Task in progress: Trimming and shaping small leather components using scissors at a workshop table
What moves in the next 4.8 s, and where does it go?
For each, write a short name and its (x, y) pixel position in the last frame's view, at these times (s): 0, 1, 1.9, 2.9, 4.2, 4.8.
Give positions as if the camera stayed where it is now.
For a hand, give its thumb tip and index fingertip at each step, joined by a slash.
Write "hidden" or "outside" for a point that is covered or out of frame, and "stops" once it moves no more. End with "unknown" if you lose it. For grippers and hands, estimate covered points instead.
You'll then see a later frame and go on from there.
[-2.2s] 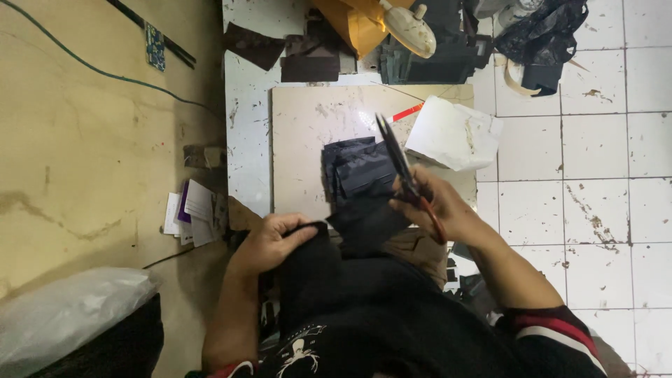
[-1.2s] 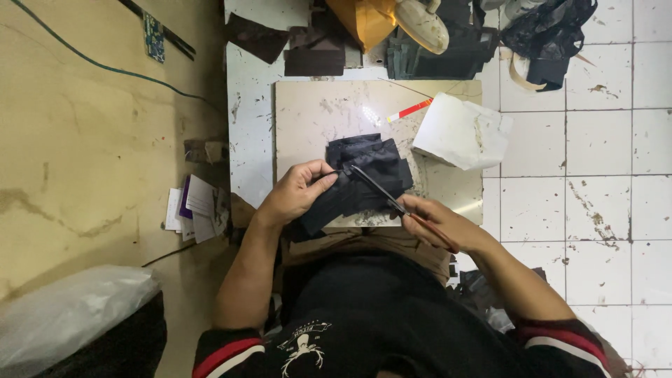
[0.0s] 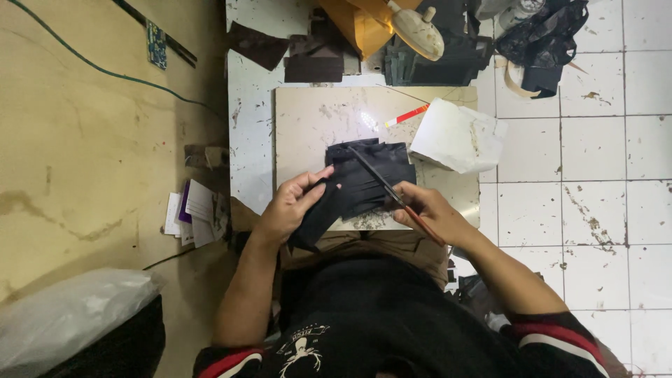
red-handled scissors: (400, 202) (425, 166) (392, 206) (426, 169) (385, 216) (395, 210)
strip of linked black leather pieces: (318, 215) (349, 201) (338, 208) (349, 201) (354, 233) (365, 230)
left hand: (324, 186)/(327, 193) (333, 189)/(336, 197) (332, 188)/(335, 196) (330, 185)/(332, 191) (353, 195)/(358, 197) (378, 180)/(366, 159)
right hand: (391, 213)/(388, 205) (414, 184)/(420, 163) (386, 210)/(387, 218) (412, 185)/(427, 166) (373, 235)/(375, 219) (378, 237)/(381, 219)

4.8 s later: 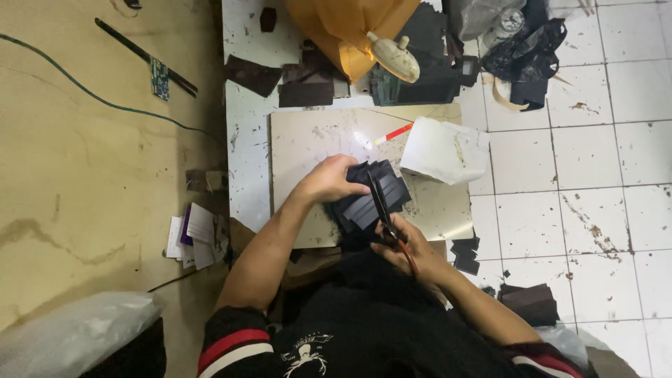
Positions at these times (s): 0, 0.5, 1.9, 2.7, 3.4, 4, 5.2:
red-handled scissors: (387, 224) (387, 222) (365, 190) (368, 192) (367, 194) (367, 195) (385, 236)
strip of linked black leather pieces: (359, 244) (354, 241) (352, 236) (354, 238) (352, 238) (352, 238) (324, 230)
stack of black leather pieces: (370, 196) (358, 189) (274, 28) (266, 69) stops
desk lamp with orange paper shade: (355, 29) (355, 29) (355, 29) outside (354, 16) (361, 17) (342, 62)
left hand: (370, 196)/(358, 176) (357, 190)/(349, 178) (291, 47)/(240, 26) (373, 23)/(373, 10) (369, 35)/(398, 17) (372, 62)/(361, 19) (317, 210)/(321, 216)
right hand: (372, 250)/(374, 232) (370, 247)/(371, 229) (354, 218)/(355, 205) (355, 217)/(358, 203) (354, 217)/(356, 205) (354, 217)/(356, 205) (391, 237)/(393, 251)

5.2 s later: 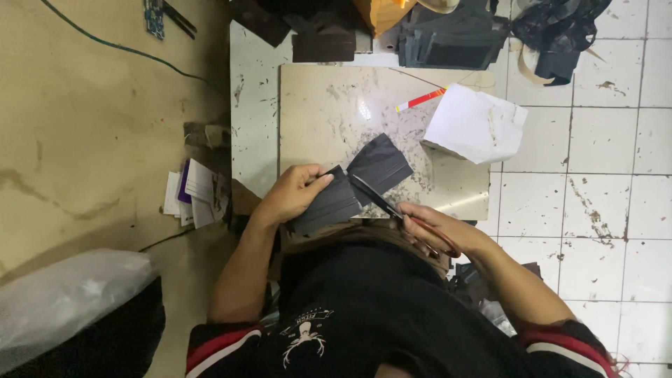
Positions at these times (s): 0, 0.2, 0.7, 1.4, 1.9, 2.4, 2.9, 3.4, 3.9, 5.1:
red-handled scissors: (398, 214) (391, 205) (342, 232) (434, 162) (394, 211) (388, 204) (367, 220) (415, 197) (398, 203) (415, 195)
strip of linked black leather pieces: (332, 202) (333, 204) (321, 249) (351, 204) (339, 205) (339, 220) (333, 244) (349, 186) (338, 199) (343, 236)
left hand: (326, 180)/(329, 186) (327, 183)/(328, 190) (325, 218)/(331, 236) (328, 198)/(326, 208) (334, 185)/(337, 195) (329, 196)/(334, 204) (305, 255)/(308, 244) (340, 172)/(342, 179) (330, 181)/(335, 188) (310, 237)/(313, 246)
right hand: (405, 216)/(405, 230) (389, 206)/(389, 222) (339, 253)/(335, 234) (426, 181)/(428, 158) (399, 216)/(391, 223) (380, 213)/(383, 212) (365, 239)/(364, 223) (411, 209)/(404, 208) (401, 203)/(396, 224) (404, 210)/(401, 190)

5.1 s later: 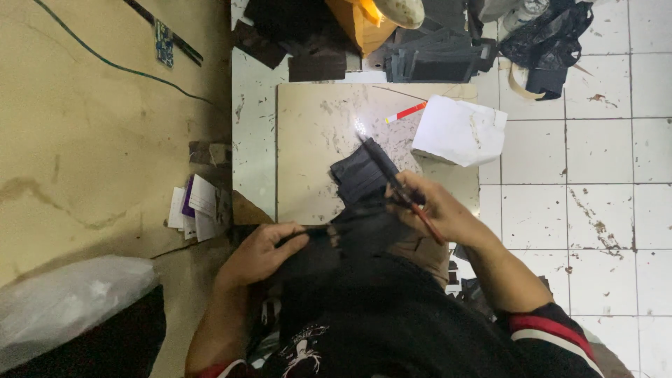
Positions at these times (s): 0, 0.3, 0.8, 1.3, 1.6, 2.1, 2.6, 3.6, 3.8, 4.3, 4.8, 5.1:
red-handled scissors: (404, 194) (416, 183) (389, 205) (372, 214) (381, 223) (411, 205) (382, 210) (413, 205) (426, 176) (398, 224) (390, 216) (381, 205)
strip of linked black leather pieces: (338, 236) (344, 200) (339, 209) (344, 236) (335, 243) (336, 202) (331, 213) (332, 247) (341, 210) (334, 220) stops
left hand: (307, 238)/(311, 248) (339, 187)/(339, 196) (333, 193)/(335, 201) (342, 227)/(350, 234) (302, 256)/(307, 258) (329, 185)/(336, 195) (328, 190)/(333, 200) (312, 240)/(309, 250) (335, 195)/(332, 203) (336, 192)/(336, 201) (332, 193)/(334, 200) (328, 196)/(332, 206)
right hand: (394, 209)/(391, 190) (401, 205)/(412, 179) (387, 210)/(390, 224) (358, 235)/(361, 220) (368, 238)/(371, 224) (405, 219)/(403, 209) (383, 215)/(382, 227) (399, 225)/(397, 207) (415, 187)/(426, 167) (404, 222)/(399, 241) (387, 218)/(388, 231) (362, 226)/(370, 207)

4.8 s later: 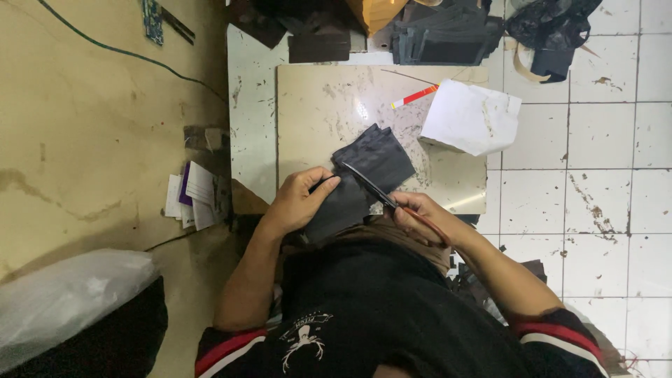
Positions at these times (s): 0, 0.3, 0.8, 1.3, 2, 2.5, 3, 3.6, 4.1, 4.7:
red-handled scissors: (395, 205) (387, 194) (368, 224) (346, 237) (323, 252) (381, 210) (409, 189) (405, 219) (396, 215) (396, 196)
strip of linked black leather pieces: (337, 208) (336, 211) (327, 232) (326, 245) (309, 258) (343, 228) (342, 221) (335, 215) stops
left hand: (335, 181)/(337, 188) (331, 184)/(335, 194) (308, 202)/(326, 215) (320, 228)/(328, 236) (341, 238)/(363, 231) (331, 229)/(332, 224) (317, 231)/(314, 240) (347, 187)/(351, 183) (346, 187)/(348, 176) (339, 195)/(339, 181)
right hand: (392, 207)/(392, 220) (366, 216)/(374, 196) (353, 239)/(357, 225) (335, 249)/(339, 239) (308, 265)/(304, 251) (362, 226)/(367, 213) (384, 203)/(385, 192) (413, 226)/(393, 218) (393, 222)/(378, 216) (371, 213)/(385, 184)

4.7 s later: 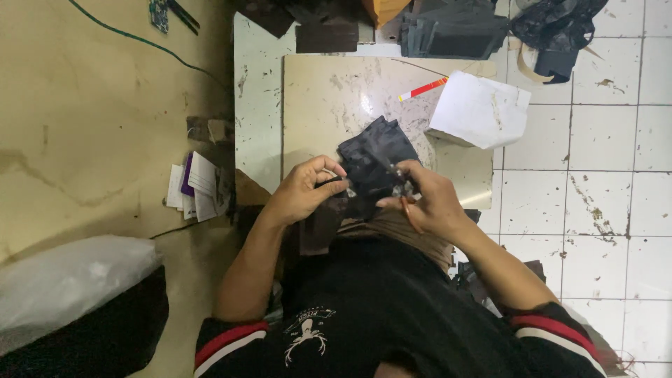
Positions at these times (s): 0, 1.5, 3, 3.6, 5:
red-handled scissors: (404, 187) (438, 209) (441, 186) (398, 150) (407, 193)
strip of linked black leather pieces: (341, 207) (363, 226) (358, 188) (357, 182) (346, 190)
left hand: (347, 183)/(347, 170) (379, 196)/(378, 197) (358, 175)/(358, 165) (359, 177)/(362, 153) (353, 175)/(357, 164)
right hand: (379, 203)/(394, 174) (404, 232)/(415, 208) (421, 202)/(433, 181) (408, 174)/(398, 142) (397, 206)/(404, 202)

